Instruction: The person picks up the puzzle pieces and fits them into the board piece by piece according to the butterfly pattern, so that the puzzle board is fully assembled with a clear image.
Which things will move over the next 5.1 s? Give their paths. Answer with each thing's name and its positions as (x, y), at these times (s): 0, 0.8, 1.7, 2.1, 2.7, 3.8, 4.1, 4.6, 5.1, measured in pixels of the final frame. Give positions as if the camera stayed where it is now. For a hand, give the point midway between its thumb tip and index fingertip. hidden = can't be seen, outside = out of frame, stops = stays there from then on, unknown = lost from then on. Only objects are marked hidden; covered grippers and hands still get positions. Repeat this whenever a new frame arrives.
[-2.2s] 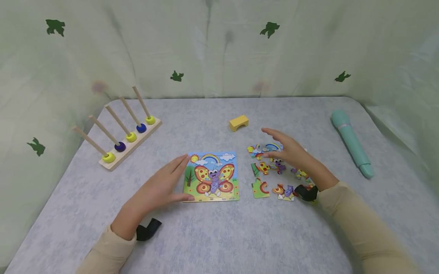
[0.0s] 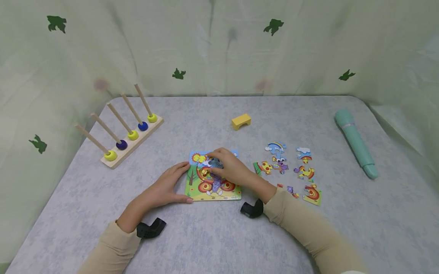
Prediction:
rainbow puzzle piece: (276, 148) (276, 148) (276, 148) (276, 148) (276, 148) (279, 143) (274, 138) (231, 152) (214, 159)
right hand: (201, 162) (194, 161) (261, 133) (276, 137) (275, 143) (276, 144) (269, 140) (228, 153) (209, 161)

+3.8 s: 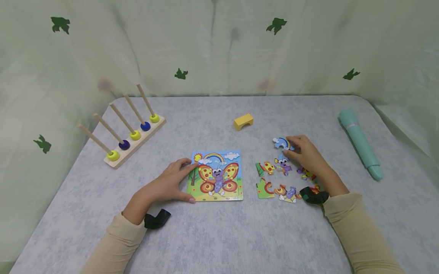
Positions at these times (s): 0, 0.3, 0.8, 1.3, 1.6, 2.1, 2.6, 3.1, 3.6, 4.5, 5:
rainbow puzzle piece: (282, 143) (276, 139) (233, 152) (216, 160) stops
cloud corner puzzle piece: (309, 155) (309, 155) (309, 155) (309, 155) (309, 155) (309, 155) (309, 155) (309, 155) (309, 155) (313, 152) (286, 150)
right hand: (278, 144) (272, 140) (230, 153) (211, 161) (211, 161) (213, 159) (274, 144) (304, 146) (303, 151) (304, 152) (280, 153)

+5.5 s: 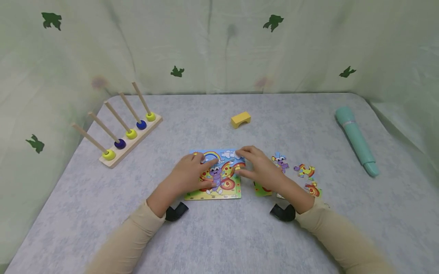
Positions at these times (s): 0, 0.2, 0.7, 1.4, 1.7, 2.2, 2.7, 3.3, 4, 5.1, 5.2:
cloud corner puzzle piece: (237, 161) (230, 159) (230, 158) (228, 154) stops
tree and wing puzzle piece: (264, 164) (264, 164) (264, 164) (264, 164) (264, 164) (264, 164) (264, 164) (264, 164) (262, 163) (201, 171) (201, 171)
left hand: (210, 172) (212, 172) (213, 172) (212, 174) (190, 174) unknown
right hand: (230, 162) (223, 161) (220, 160) (216, 164) (215, 164) (227, 152) (258, 156) (258, 163) (257, 164) (200, 172) (200, 172)

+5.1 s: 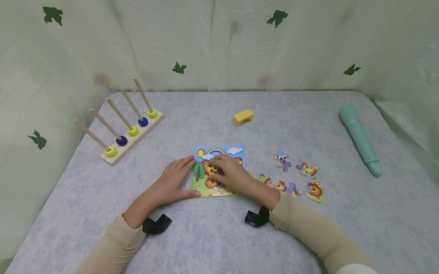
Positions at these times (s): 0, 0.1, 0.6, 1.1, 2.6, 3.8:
butterfly face puzzle piece: (283, 161) (283, 161) (283, 161) (283, 161) (283, 161) (264, 163)
right hand: (202, 170) (202, 170) (200, 170) (204, 169) (278, 162) (259, 160)

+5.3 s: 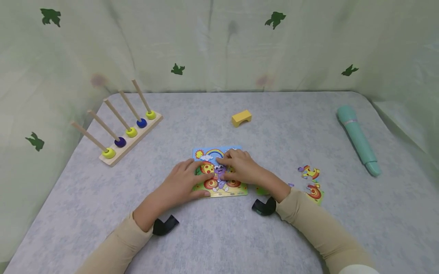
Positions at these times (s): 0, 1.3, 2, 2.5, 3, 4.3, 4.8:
yellow wing puzzle piece: (310, 173) (310, 173) (310, 172) (311, 171) (304, 162) (232, 169) (234, 168)
right hand: (212, 168) (297, 162) (298, 170) (298, 169) (291, 162) (219, 170) (223, 172)

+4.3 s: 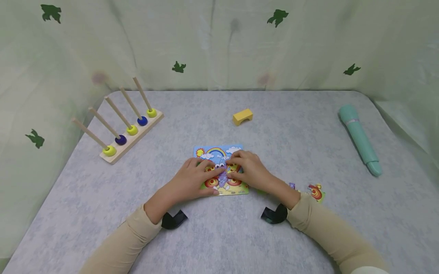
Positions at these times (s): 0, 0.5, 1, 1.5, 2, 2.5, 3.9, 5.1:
green grass corner puzzle piece: (265, 186) (265, 186) (265, 186) (265, 186) (265, 184) (260, 182) (203, 186) (203, 187)
left hand: (215, 181) (208, 178) (192, 176) (191, 177) unknown
right hand: (220, 169) (224, 171) (245, 165) (259, 180) (258, 183) (254, 181) (198, 181) (255, 176)

